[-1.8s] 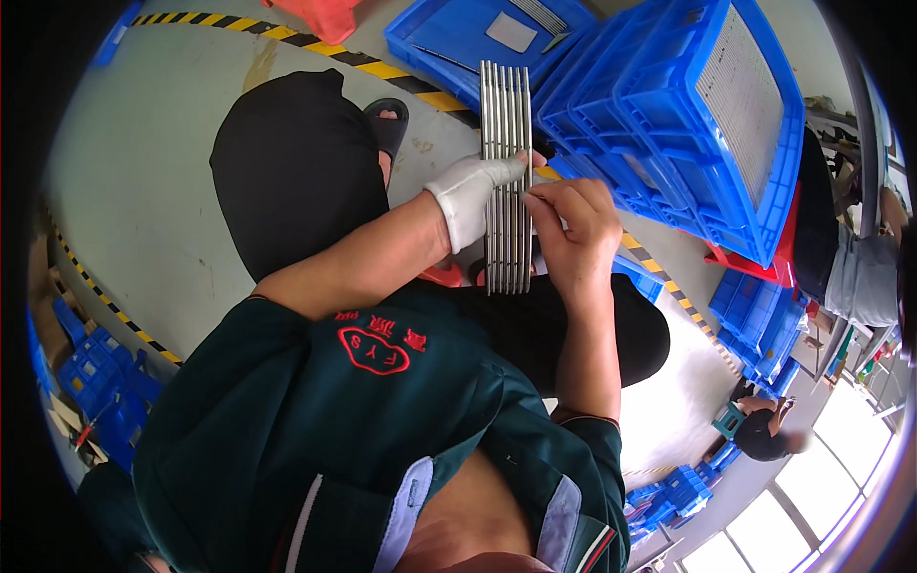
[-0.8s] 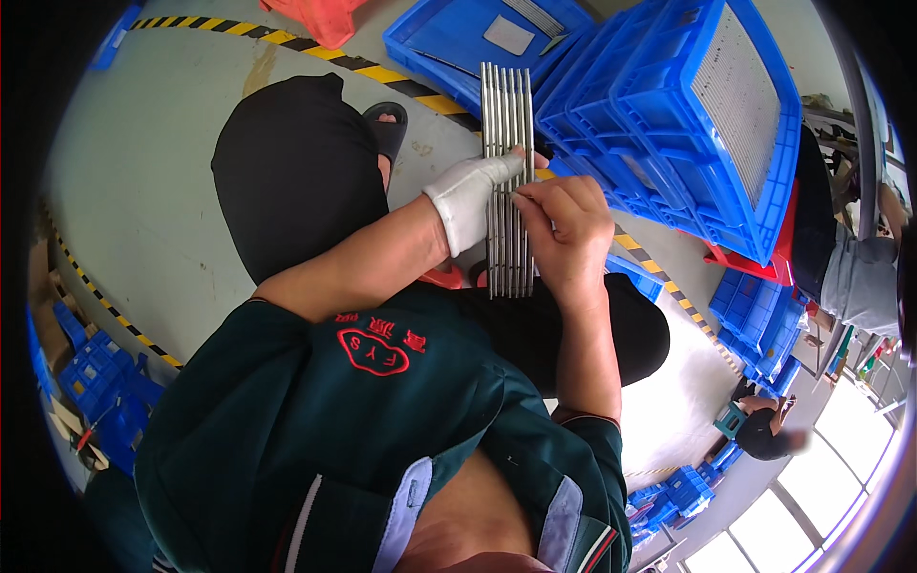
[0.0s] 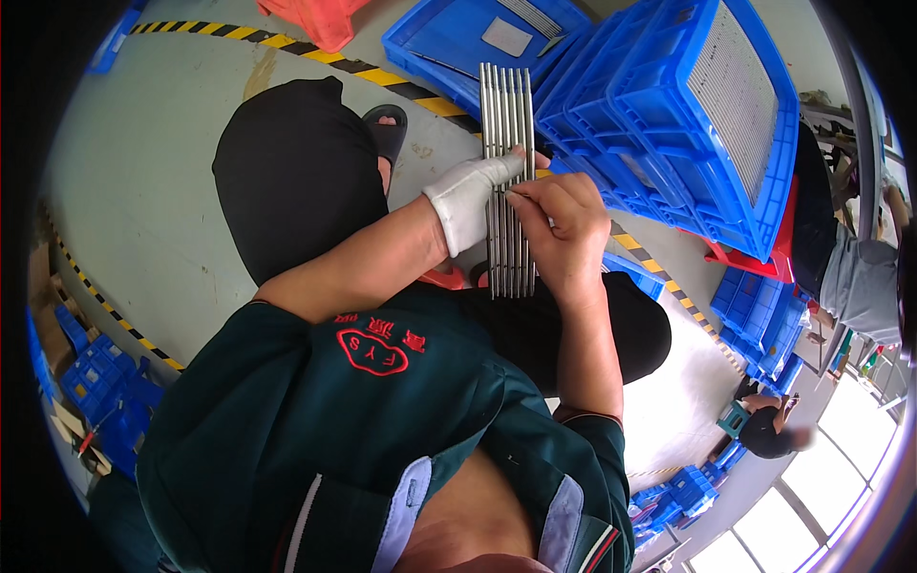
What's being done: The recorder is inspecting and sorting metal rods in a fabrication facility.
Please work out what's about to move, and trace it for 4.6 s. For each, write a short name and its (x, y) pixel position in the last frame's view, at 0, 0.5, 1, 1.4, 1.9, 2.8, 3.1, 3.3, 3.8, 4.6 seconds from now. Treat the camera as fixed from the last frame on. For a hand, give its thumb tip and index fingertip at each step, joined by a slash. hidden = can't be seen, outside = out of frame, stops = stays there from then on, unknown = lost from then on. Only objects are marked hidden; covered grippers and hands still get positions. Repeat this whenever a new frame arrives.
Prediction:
bundle of steel rods: (510, 180) (510, 180) (508, 177) (502, 169) (487, 154) stops
thin metal pin: (503, 191) (501, 193) (491, 193) (545, 189) (531, 205) (513, 210) (520, 204) (512, 207) stops
left hand: (521, 150)/(542, 163) (522, 150)/(542, 163) (515, 149)/(542, 162) (514, 140)/(537, 151) (509, 141)/(519, 130) stops
right hand: (521, 197)/(524, 190) (520, 200)/(526, 192) (505, 201)/(509, 191) (554, 200)/(557, 198) (547, 218)/(550, 213) (528, 218)/(529, 214) (535, 214)/(537, 211) (529, 213)/(533, 209) (532, 213)/(535, 209) (524, 217)/(529, 213)

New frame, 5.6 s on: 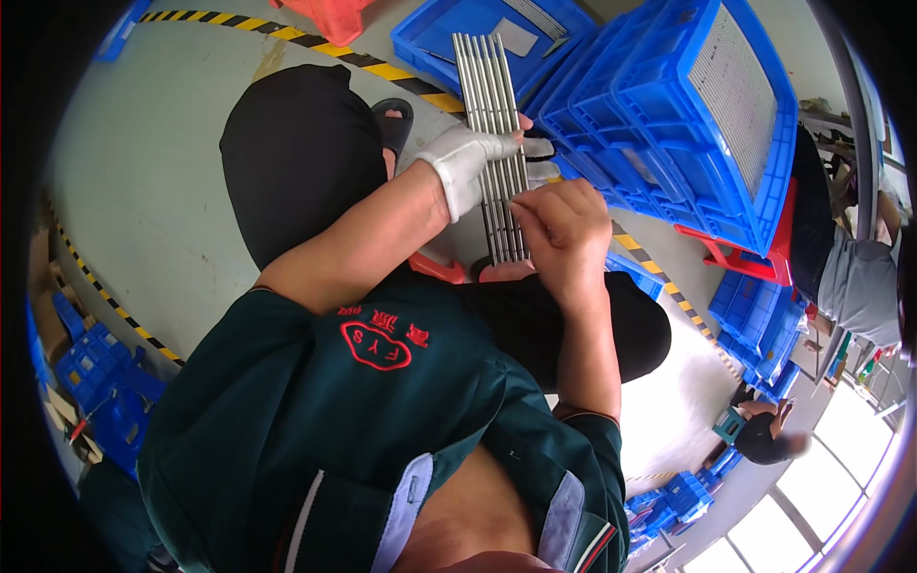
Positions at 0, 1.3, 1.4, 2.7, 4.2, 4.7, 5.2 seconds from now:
bundle of steel rods: (497, 148) (491, 147) (490, 147) (509, 158) (711, 166) (699, 159) (700, 163)
thin metal pin: (506, 201) (495, 202) (495, 202) (502, 212) (623, 295) (629, 289) (627, 285)
left hand: (522, 138)/(530, 127) (518, 137)/(526, 123) (518, 137)/(526, 123) (530, 147)/(535, 134) (709, 182)/(702, 155) (710, 145)/(715, 130) (702, 159)/(712, 151)
right hand: (522, 206)/(525, 200) (509, 210)/(514, 202) (509, 211)/(513, 202) (515, 219)/(523, 215) (616, 311)/(643, 297) (622, 304)/(650, 291) (620, 301)/(649, 285)

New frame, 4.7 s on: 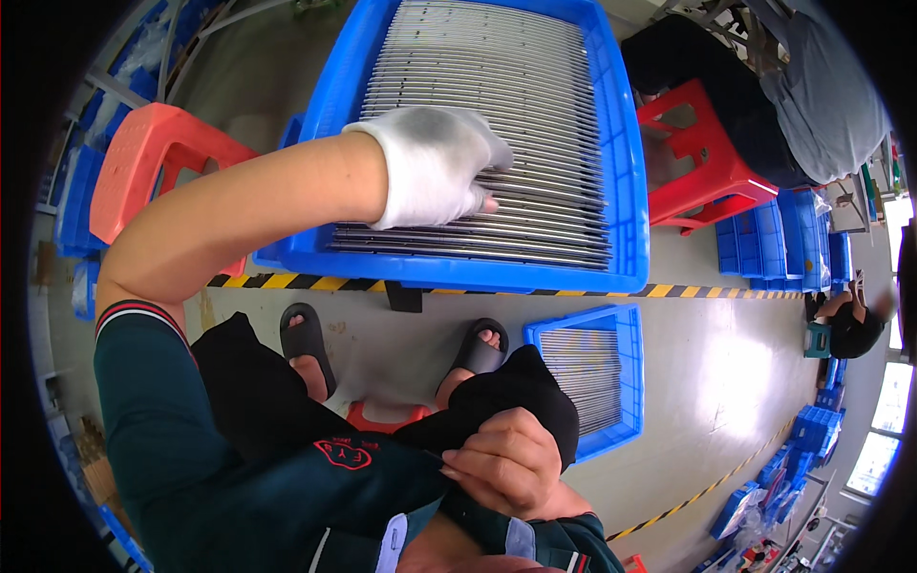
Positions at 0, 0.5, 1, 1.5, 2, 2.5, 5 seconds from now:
bundle of steel rods: (338, 154) (338, 154) (338, 154) (338, 154) (338, 154) (338, 154) (356, 165)
left hand: (480, 200)/(490, 164) (481, 229)/(499, 196) (485, 229)/(490, 206) (474, 249)/(509, 229) (425, 41)/(444, 21) (307, 194)/(311, 180) (359, 163)/(357, 164)
right hand: (449, 463)/(455, 451) (444, 462)/(447, 449) (445, 464)/(447, 451) (445, 463)/(448, 449) (455, 458)/(456, 447) (450, 416)/(441, 410) unknown

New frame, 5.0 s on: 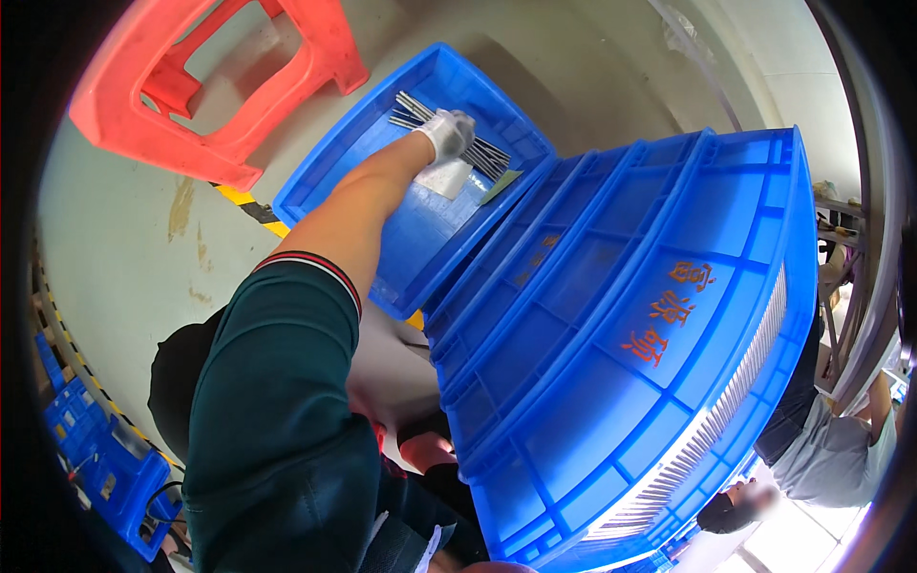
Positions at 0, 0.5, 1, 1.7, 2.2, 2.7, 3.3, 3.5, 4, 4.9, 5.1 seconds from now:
bundle of steel rods: (451, 136) (451, 132) (451, 101) (350, 335) (390, 484) (419, 526) (385, 508) (387, 506) (391, 496) (389, 505) (389, 509)
thin metal pin: hidden hidden hidden hidden hidden (527, 547) (439, 466) (462, 452) (473, 443) (467, 456) (467, 457)
left hand: (458, 140)/(455, 137) (457, 133)/(454, 133) (441, 117)/(448, 116) (352, 314)/(370, 314) (417, 542)/(446, 544) (431, 553)/(451, 534) (402, 525)/(422, 516) (404, 518)/(423, 512) (407, 509)/(424, 503) (404, 517)/(425, 511) (400, 518)/(424, 513)

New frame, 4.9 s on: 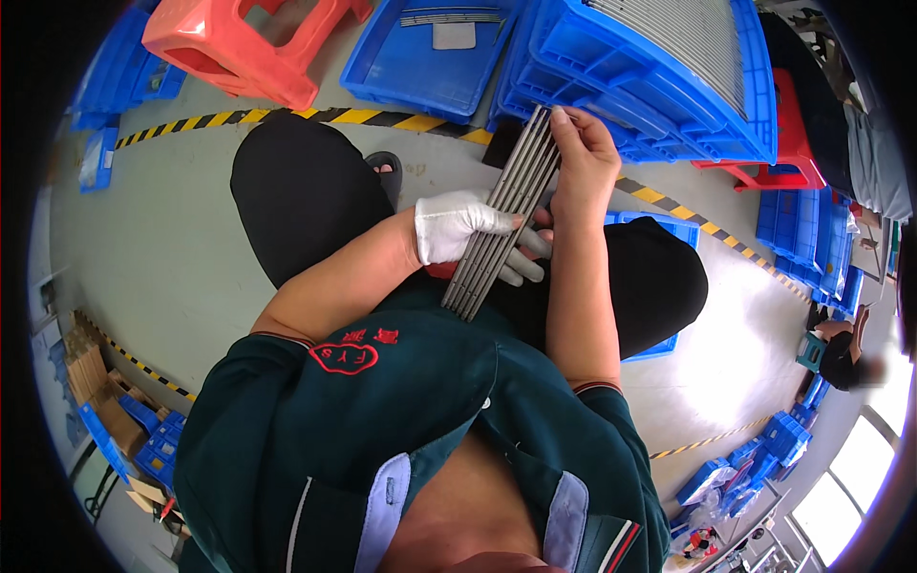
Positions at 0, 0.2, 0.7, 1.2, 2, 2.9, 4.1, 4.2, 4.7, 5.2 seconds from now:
bundle of steel rods: (504, 213) (505, 215) (505, 217) (504, 212) (505, 211) (484, 177) stops
thin metal pin: (547, 107) (547, 106) (544, 105) (549, 108) (554, 110) (514, 158) (495, 157) stops
left hand: (522, 215)/(544, 224) (519, 216)/(545, 225) (520, 219)/(542, 226) (519, 213)/(541, 220) (521, 213)/(541, 213) (506, 188)/(524, 172) stops
right hand: (559, 112)/(555, 110) (556, 109)/(553, 106) (551, 108)/(548, 105) (563, 110)/(559, 109) (564, 111)/(563, 110) (530, 161)/(532, 158) (509, 166)/(511, 158) stops

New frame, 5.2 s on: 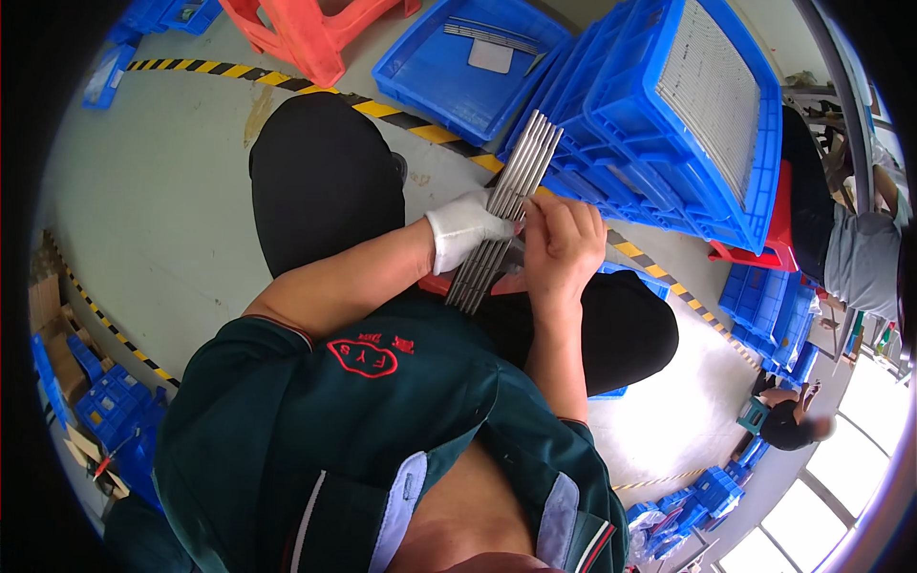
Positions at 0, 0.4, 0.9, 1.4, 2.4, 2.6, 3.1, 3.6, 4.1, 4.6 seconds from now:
bundle of steel rods: (506, 212) (508, 213) (506, 214) (509, 217) (510, 221) (508, 223) (488, 183) stops
thin metal pin: (523, 198) (518, 198) (515, 195) (520, 195) (512, 197) (507, 193) (514, 204) (501, 203) (504, 202) (491, 203)
left hand: (525, 226)/(532, 214) (526, 228)/(534, 217) (528, 229)/(535, 217) (525, 230)/(537, 221) (527, 237)/(540, 224) (526, 237)/(540, 227) (496, 151)/(523, 173) (508, 176)/(517, 179) stops
right hand: (531, 208)/(536, 202) (530, 205)/(535, 201) (528, 202)/(533, 198) (534, 203)/(537, 197) (524, 205)/(529, 198) (523, 203)/(528, 196) (526, 212)/(532, 209) (514, 210)/(518, 207) (516, 210)/(523, 209) (505, 212)/(508, 208)

